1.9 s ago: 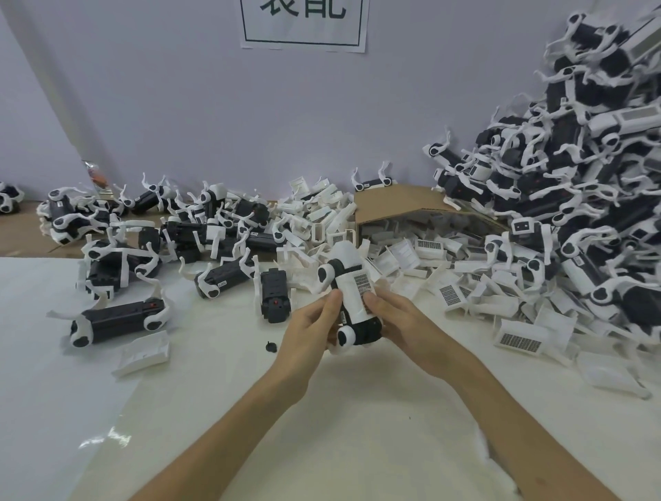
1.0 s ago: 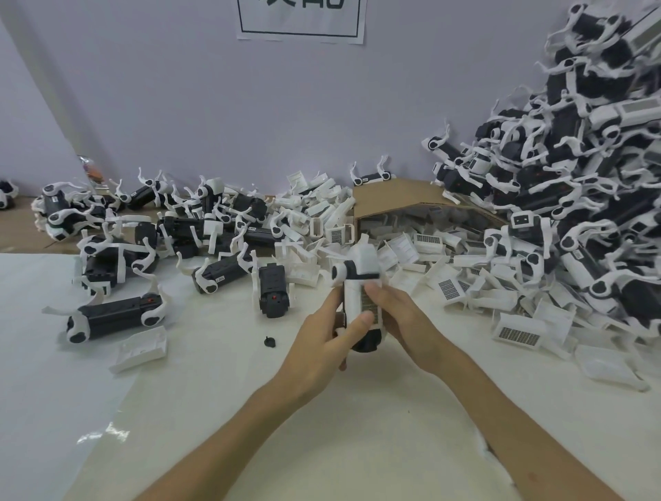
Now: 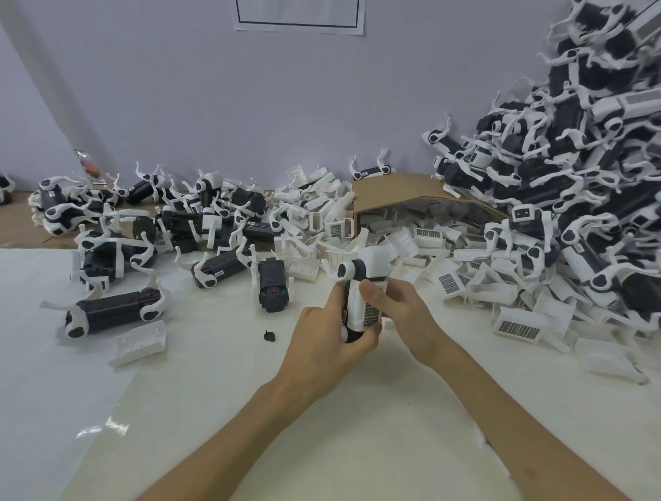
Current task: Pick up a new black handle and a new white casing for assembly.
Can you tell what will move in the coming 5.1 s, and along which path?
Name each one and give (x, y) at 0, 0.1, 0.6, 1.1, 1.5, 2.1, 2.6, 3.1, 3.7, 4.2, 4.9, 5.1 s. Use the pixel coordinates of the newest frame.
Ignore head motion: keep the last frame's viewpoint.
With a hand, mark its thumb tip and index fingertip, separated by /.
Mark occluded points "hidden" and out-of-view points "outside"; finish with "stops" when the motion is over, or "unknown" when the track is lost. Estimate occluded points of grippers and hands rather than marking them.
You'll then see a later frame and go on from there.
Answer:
black handle with white legs and casing: (362, 294) (360, 295) (359, 293) (359, 298) (359, 296) (360, 297) (351, 293) (347, 296) (334, 291) (360, 305) (357, 305) (362, 308)
left hand: (379, 320)/(365, 291) (380, 320)/(361, 284) (380, 319)/(364, 285) (371, 309)/(362, 271) (370, 308)/(364, 282) (369, 306)/(365, 277) (348, 285)/(365, 286) (347, 284)/(360, 293) (329, 276)/(346, 304) (359, 289)/(370, 321) (360, 287)/(360, 322) (365, 289)/(364, 328)
right hand: (356, 278)/(345, 296) (353, 282)/(343, 294) (352, 275)/(342, 293) (367, 268)/(342, 292) (368, 270)/(341, 288) (369, 269)/(344, 289) (352, 302)/(335, 288) (347, 311)/(334, 292) (341, 294)/(340, 310) (382, 264)/(370, 276) (378, 269)/(370, 284) (380, 270)/(363, 272)

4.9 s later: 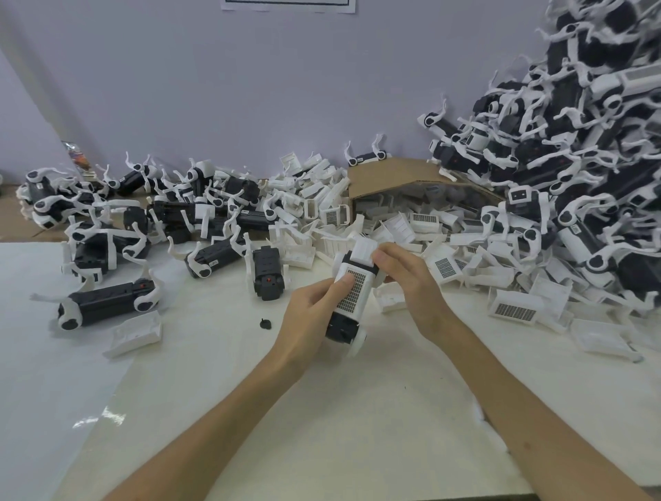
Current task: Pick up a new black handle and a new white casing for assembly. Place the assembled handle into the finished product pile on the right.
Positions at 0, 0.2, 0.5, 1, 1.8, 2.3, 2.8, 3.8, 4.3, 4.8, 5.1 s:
black handle with white legs and casing: (352, 290) (357, 294) (350, 284) (438, 115) hidden hidden hidden hidden hidden hidden hidden
black handle with white legs: (268, 272) (268, 272) (268, 272) (268, 272) (278, 269) (285, 270) (347, 279) (330, 259) (331, 259) (339, 263) (343, 271)
white casing with grid panel: (389, 297) (389, 297) (389, 297) (389, 297) (380, 293) (390, 285) (373, 276) (395, 282) (379, 266) (394, 263) (394, 264)
left hand: (355, 272)/(355, 307) (360, 273)/(360, 313) (315, 254)/(349, 273) (288, 253)/(313, 259) (287, 271)/(276, 255) (273, 298)/(276, 270) (317, 318)/(341, 291) (335, 270)/(332, 255) (330, 271)/(332, 255) (335, 274)/(335, 258) (335, 274)/(344, 263)
right hand: (373, 254)/(365, 269) (375, 255)/(358, 257) (385, 256)/(362, 245) (474, 128)/(460, 137) (368, 301)/(365, 295) (374, 286)/(376, 293) (346, 295)/(342, 270) (378, 297)/(372, 277) (370, 266)/(363, 253) (392, 255)/(384, 262) (373, 257)/(375, 263)

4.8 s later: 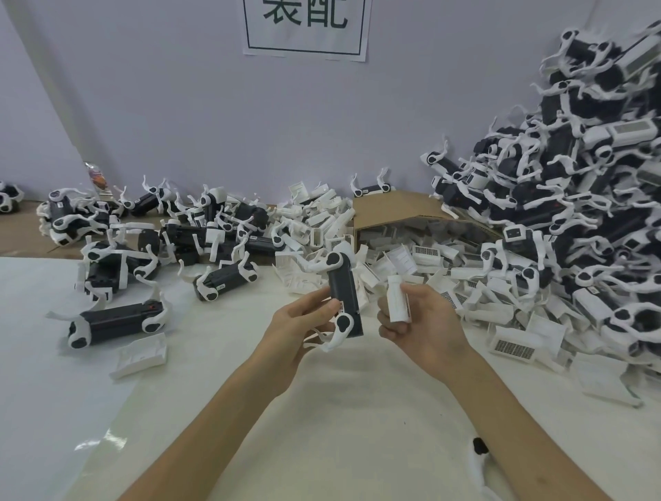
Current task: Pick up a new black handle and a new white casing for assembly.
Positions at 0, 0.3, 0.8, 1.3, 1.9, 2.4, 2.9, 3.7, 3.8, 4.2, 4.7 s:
black handle with white legs: (344, 295) (348, 304) (341, 298) (339, 297) (337, 304) (336, 313) (333, 309) (349, 319) (354, 322) (355, 321) (361, 325)
white casing with grid panel: (398, 302) (397, 302) (369, 295) (355, 294) (345, 295) (338, 307) (333, 304) (349, 318) (356, 324) (357, 324) (362, 329)
left hand: (339, 305)/(340, 288) (339, 305)/(348, 294) (333, 299)/(348, 294) (331, 303)/(336, 295) (333, 305)/(337, 305) (345, 305)/(350, 303) (325, 286)/(344, 298) (365, 329)/(361, 308) (369, 346)/(367, 314) (366, 346)/(365, 313) (380, 348)/(373, 311)
right hand: (394, 288)/(387, 295) (377, 290)/(378, 295) (356, 315)/(364, 270) (369, 318)/(350, 282) (352, 329)/(343, 279) (367, 312)/(354, 276) (352, 313)/(342, 293) (365, 299)/(355, 290) (364, 298)/(350, 293) (365, 298)/(348, 292) (349, 313)/(348, 292)

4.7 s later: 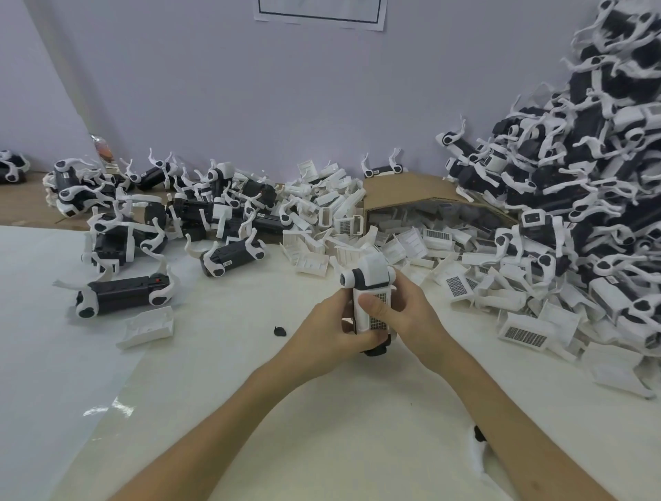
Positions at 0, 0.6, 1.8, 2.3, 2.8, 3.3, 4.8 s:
black handle with white legs: (371, 306) (365, 301) (333, 291) (335, 309) (336, 301) (329, 279) (351, 288)
white casing with grid panel: (374, 309) (368, 304) (333, 288) (337, 299) (334, 294) (325, 272) (353, 285)
left hand: (389, 330)/(383, 292) (380, 316)/(374, 295) (330, 263)/(354, 282) (344, 276)/(363, 309) (338, 268)/(358, 286) (308, 258)/(342, 258) (351, 283)/(363, 282)
right hand: (359, 293)/(358, 272) (357, 291)/(355, 265) (355, 297)/(352, 265) (363, 287)/(358, 283) (365, 293)/(361, 273) (368, 290)/(351, 275) (355, 295)/(343, 279)

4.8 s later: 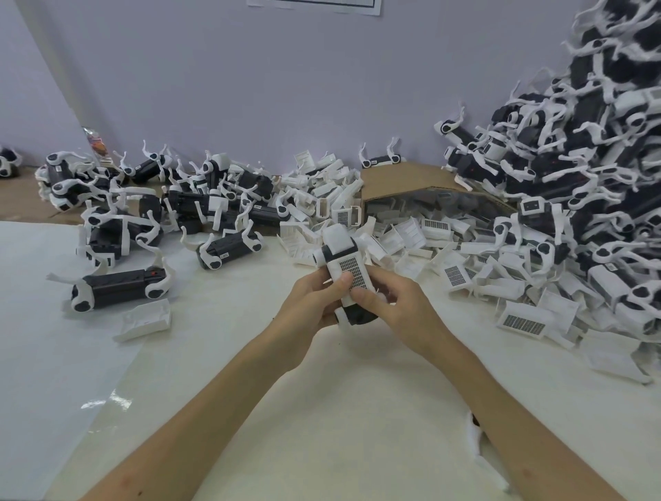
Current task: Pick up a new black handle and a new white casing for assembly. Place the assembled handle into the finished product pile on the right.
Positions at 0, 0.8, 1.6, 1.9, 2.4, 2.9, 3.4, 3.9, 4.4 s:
black handle with white legs: (349, 278) (356, 305) hidden hidden hidden hidden hidden hidden hidden
white casing with grid panel: (350, 275) (361, 297) hidden hidden hidden hidden hidden hidden hidden
black handle with white legs: (229, 249) (229, 249) (229, 249) (229, 249) (232, 245) (252, 250) (271, 254) (296, 261) (330, 240)
white casing with grid panel: hidden hidden (410, 268) (410, 268) (395, 277) (401, 274) (398, 261) (402, 262) (383, 271)
left hand: (349, 273)/(361, 272) (326, 269)/(337, 287) (297, 266)/(303, 262) (278, 262)/(262, 250) (254, 282)/(224, 245) (260, 282)/(270, 272) (284, 262)/(292, 268) (273, 250)/(281, 251) (285, 239)/(294, 239)
right hand: (352, 285)/(340, 269) (385, 274)/(363, 269) (438, 187)/(442, 165) (376, 292)/(379, 267) (393, 286)/(383, 271) (406, 257)/(393, 254) (396, 280)/(396, 246) (388, 279)/(389, 256) (372, 280)/(378, 256)

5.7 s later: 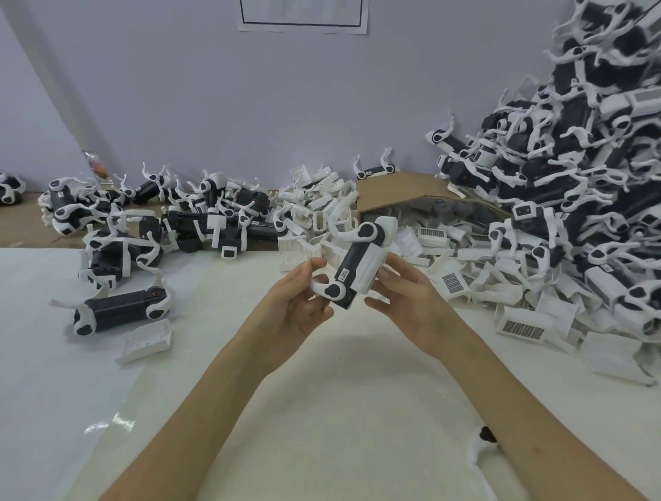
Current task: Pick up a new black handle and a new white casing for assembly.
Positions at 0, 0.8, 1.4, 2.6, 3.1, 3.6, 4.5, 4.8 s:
black handle with white legs: (355, 264) (360, 275) (352, 287) (354, 289) (354, 287) (354, 288) (359, 290) (359, 291)
white casing with grid panel: (370, 269) (369, 270) (354, 288) (354, 295) (354, 294) (353, 298) (361, 297) (362, 295)
left hand: (314, 263)/(330, 264) (315, 277)/(326, 265) (356, 290)/(353, 271) (347, 293)/(356, 278) (347, 292)/(357, 274) (347, 299)/(356, 273) (368, 311)/(359, 276) (361, 309)/(365, 278)
right hand: (371, 271)/(361, 252) (373, 266)/(350, 268) (358, 282)/(342, 270) (359, 280)/(348, 276) (358, 281)/(348, 273) (349, 283)/(347, 271) (363, 271)/(341, 276) (343, 299)/(341, 291)

